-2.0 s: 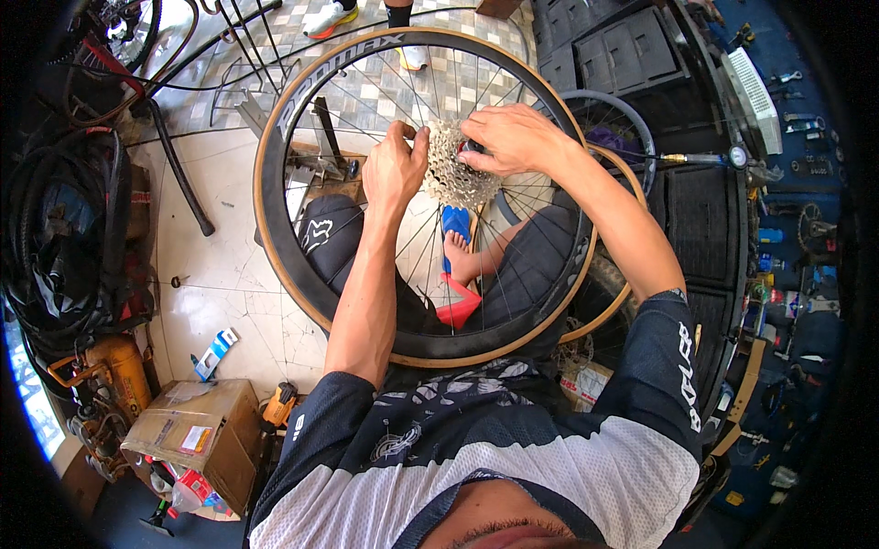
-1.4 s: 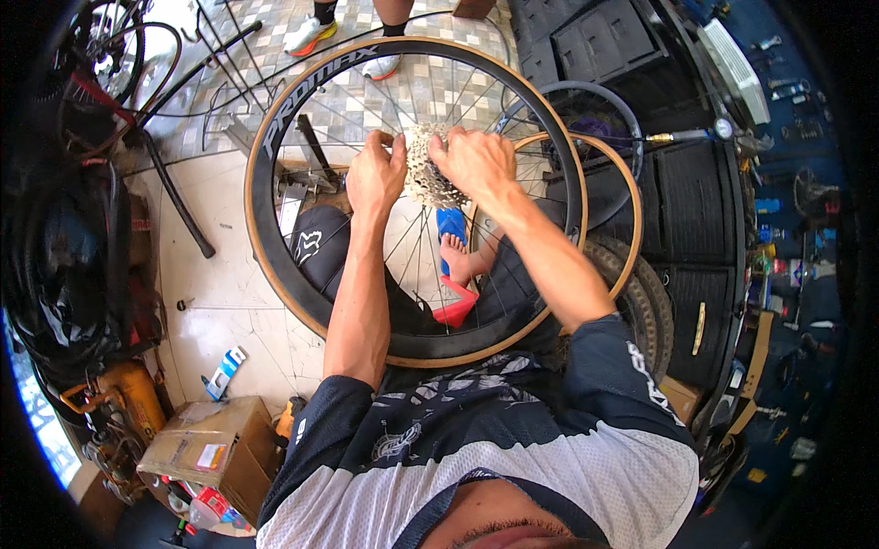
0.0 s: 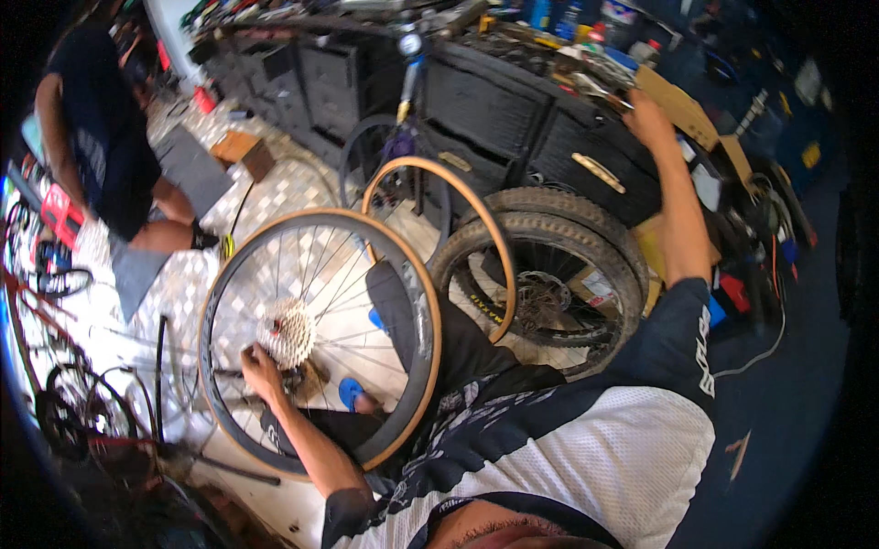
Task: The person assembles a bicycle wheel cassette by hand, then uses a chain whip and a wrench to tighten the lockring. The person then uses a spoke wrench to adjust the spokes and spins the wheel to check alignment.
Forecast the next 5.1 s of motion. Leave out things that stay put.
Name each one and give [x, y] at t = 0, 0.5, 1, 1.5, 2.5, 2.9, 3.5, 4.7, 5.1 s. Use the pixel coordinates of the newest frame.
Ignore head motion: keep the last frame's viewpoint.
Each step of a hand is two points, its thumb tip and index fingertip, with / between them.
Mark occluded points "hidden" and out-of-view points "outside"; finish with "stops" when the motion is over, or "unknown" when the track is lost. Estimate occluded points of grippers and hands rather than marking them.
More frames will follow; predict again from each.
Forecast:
black bicycle wheel with tan tire and silver cassette: [319, 343] [313, 349] [310, 349] stops
adjustable wrench with brown handle: [625, 104] [571, 132] [309, 241] [299, 272] [296, 280] [293, 282] [296, 286] [330, 324] [323, 346]
left hand: [253, 343]/[251, 346] [255, 336]/[248, 333] [276, 320]/[256, 332] [283, 322]/[259, 335] [286, 322]/[262, 335] [285, 322]/[262, 335] [285, 322]/[262, 334] [285, 318]/[266, 330] [283, 316]/[264, 321]
right hand: [628, 114]/[631, 101] [577, 87]/[555, 84] [286, 241]/[317, 254] [289, 297]/[308, 284] [283, 299]/[307, 288] [279, 301]/[295, 300] [284, 301]/[296, 299] [332, 335]/[340, 344] [325, 358]/[326, 364]

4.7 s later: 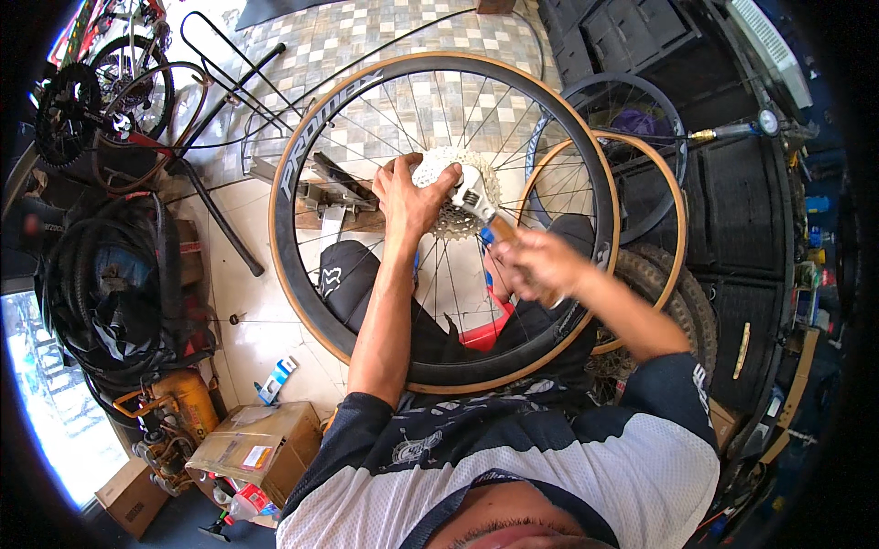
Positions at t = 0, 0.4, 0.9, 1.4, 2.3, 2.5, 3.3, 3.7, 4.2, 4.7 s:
adjustable wrench with brown handle: [503, 231] [473, 241] [500, 223] [507, 214] [522, 193] [511, 198] [522, 193] [463, 249] [508, 207] [521, 201]
left hand: [457, 176]/[415, 162] [458, 173]/[424, 153] [456, 170]/[427, 154] [458, 171]/[427, 152] [461, 171]/[430, 151] [455, 170]/[423, 153] [461, 175]/[421, 155] [456, 178]/[421, 161] [453, 175]/[412, 155] [456, 174]/[416, 153]
right hand: [497, 244]/[490, 254] [466, 256]/[457, 259] [501, 225]/[492, 241] [511, 222]/[501, 227] [531, 197]/[523, 211] [522, 202]/[515, 220] [533, 200]/[525, 206] [458, 268]/[448, 273] [516, 222]/[507, 226] [530, 213]/[521, 212]

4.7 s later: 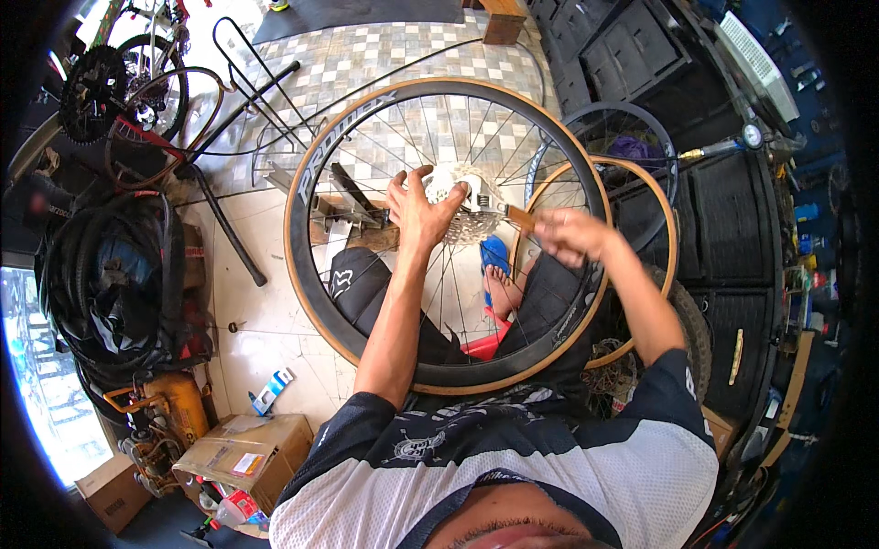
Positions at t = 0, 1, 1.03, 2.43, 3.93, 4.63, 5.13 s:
adjustable wrench with brown handle: [519, 217] [504, 231] [502, 238] [518, 214] [488, 248] [452, 256] [507, 227]
right hand: [528, 227]/[519, 228] [519, 241]/[511, 249] [512, 252]/[504, 260] [532, 207]/[526, 225] [489, 264]/[479, 269] [440, 276]/[435, 272] [520, 232]/[512, 254]

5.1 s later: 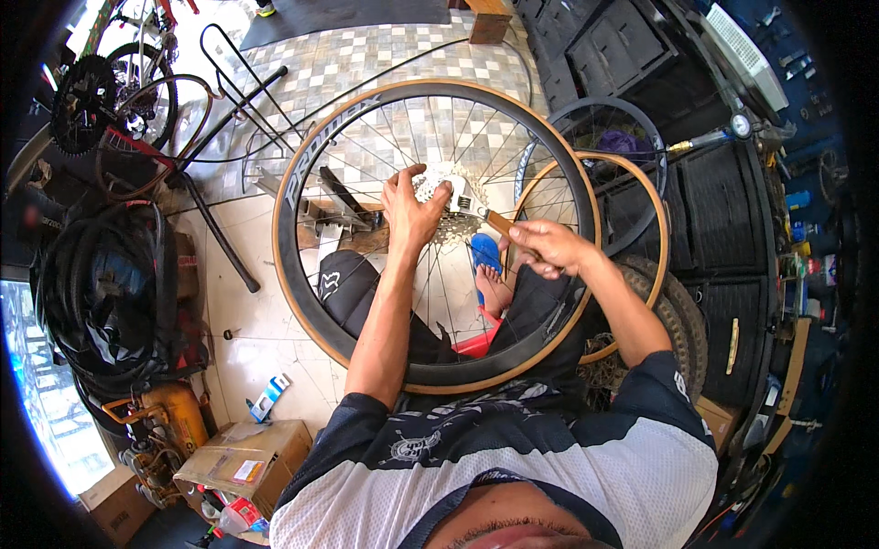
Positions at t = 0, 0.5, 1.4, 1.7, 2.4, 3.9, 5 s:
adjustable wrench with brown handle: [499, 224] [459, 251] [484, 248] [475, 253] [504, 230] [480, 255] [513, 248]
left hand: [449, 188]/[420, 168] [447, 188]/[416, 171] [450, 190]/[399, 177] [453, 189]/[402, 174] [457, 190]/[400, 174] [453, 189]/[404, 180] [452, 189]/[448, 177]
right hand: [512, 228]/[504, 251] [457, 265]/[444, 279] [490, 259]/[486, 285] [482, 266]/[472, 290] [516, 236]/[514, 263] [488, 267]/[477, 296] [463, 196]/[466, 214]

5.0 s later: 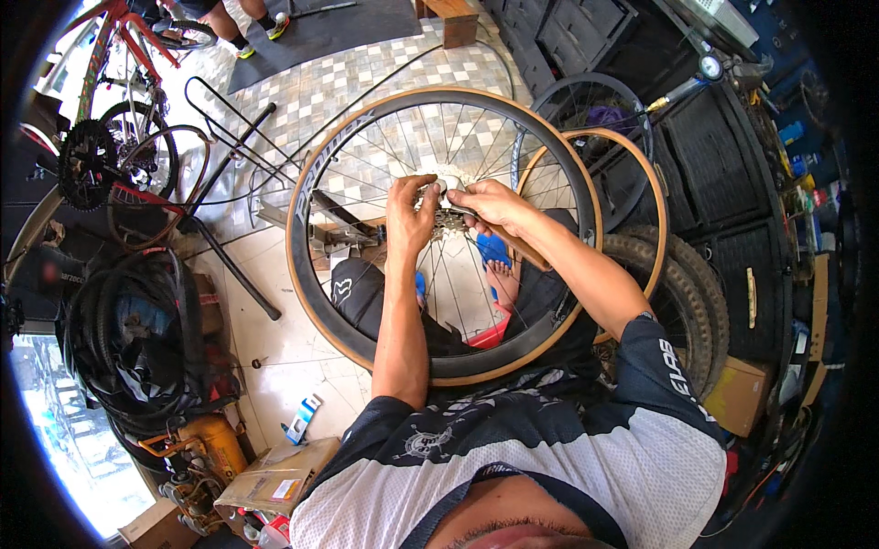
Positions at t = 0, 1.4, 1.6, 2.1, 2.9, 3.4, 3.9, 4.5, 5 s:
black bicycle wheel with tan tire and silver cassette: [444, 235] [444, 235] [444, 234] [442, 234] [440, 235] [440, 235] [440, 234] [460, 235] [475, 246]
adjustable wrench with brown handle: [505, 235] [498, 195] [495, 190] [477, 207] [478, 205] [474, 211] [477, 206] [530, 226] [721, 231]
left hand: [436, 189]/[432, 179] [398, 206]/[390, 215] [398, 205]/[391, 213] [402, 209]/[395, 217] [401, 207]/[398, 212] [402, 208]/[398, 216] [398, 205]/[394, 212] [464, 205]/[471, 192] [524, 241]/[529, 227]
right hand: [448, 193]/[455, 211] [480, 198]/[484, 204] [478, 197]/[493, 200] [432, 219]/[451, 183] [432, 218]/[448, 179] [425, 230]/[447, 183] [425, 231]/[440, 184] [487, 229]/[486, 200] [697, 203]/[713, 194]

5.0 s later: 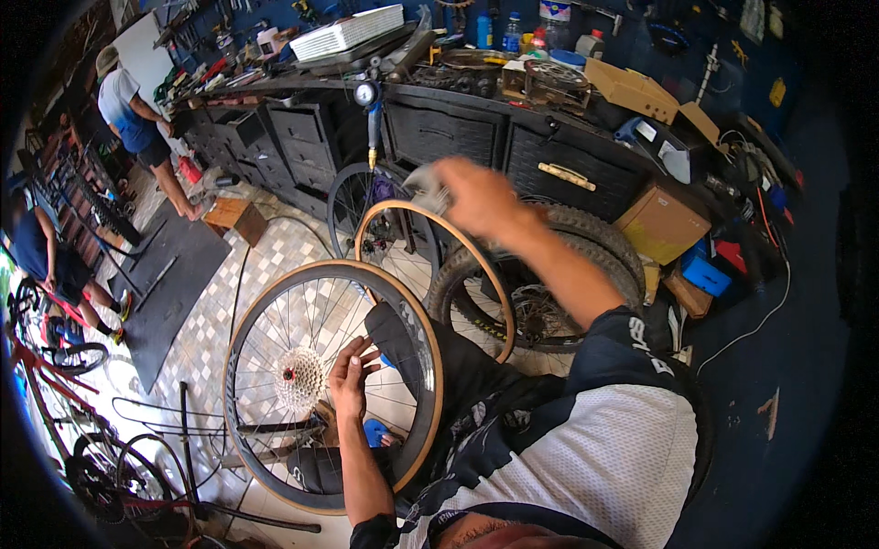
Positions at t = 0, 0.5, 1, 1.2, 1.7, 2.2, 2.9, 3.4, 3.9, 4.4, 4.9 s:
adjustable wrench with brown handle: [460, 196] [617, 126] [608, 127] [591, 121] [598, 123] [606, 129] [606, 129] hidden hidden hidden hidden
left hand: [354, 356]/[360, 340] [367, 353]/[374, 346] [366, 355]/[373, 349] [367, 356]/[373, 349] [366, 356]/[372, 349] [370, 356]/[376, 349] [368, 357]/[374, 349] [378, 354]/[383, 345] [375, 354]/[381, 344] stops
right hand: [426, 203]/[436, 179] [594, 133]/[599, 113] [596, 128]/[594, 114] [581, 119]/[578, 104] [544, 115]/[557, 101] [559, 105]/[567, 101] [537, 109]/[545, 95] [527, 73]/[533, 78] [534, 84]/[540, 84] [534, 79]/[542, 81] [445, 58]/[455, 62]

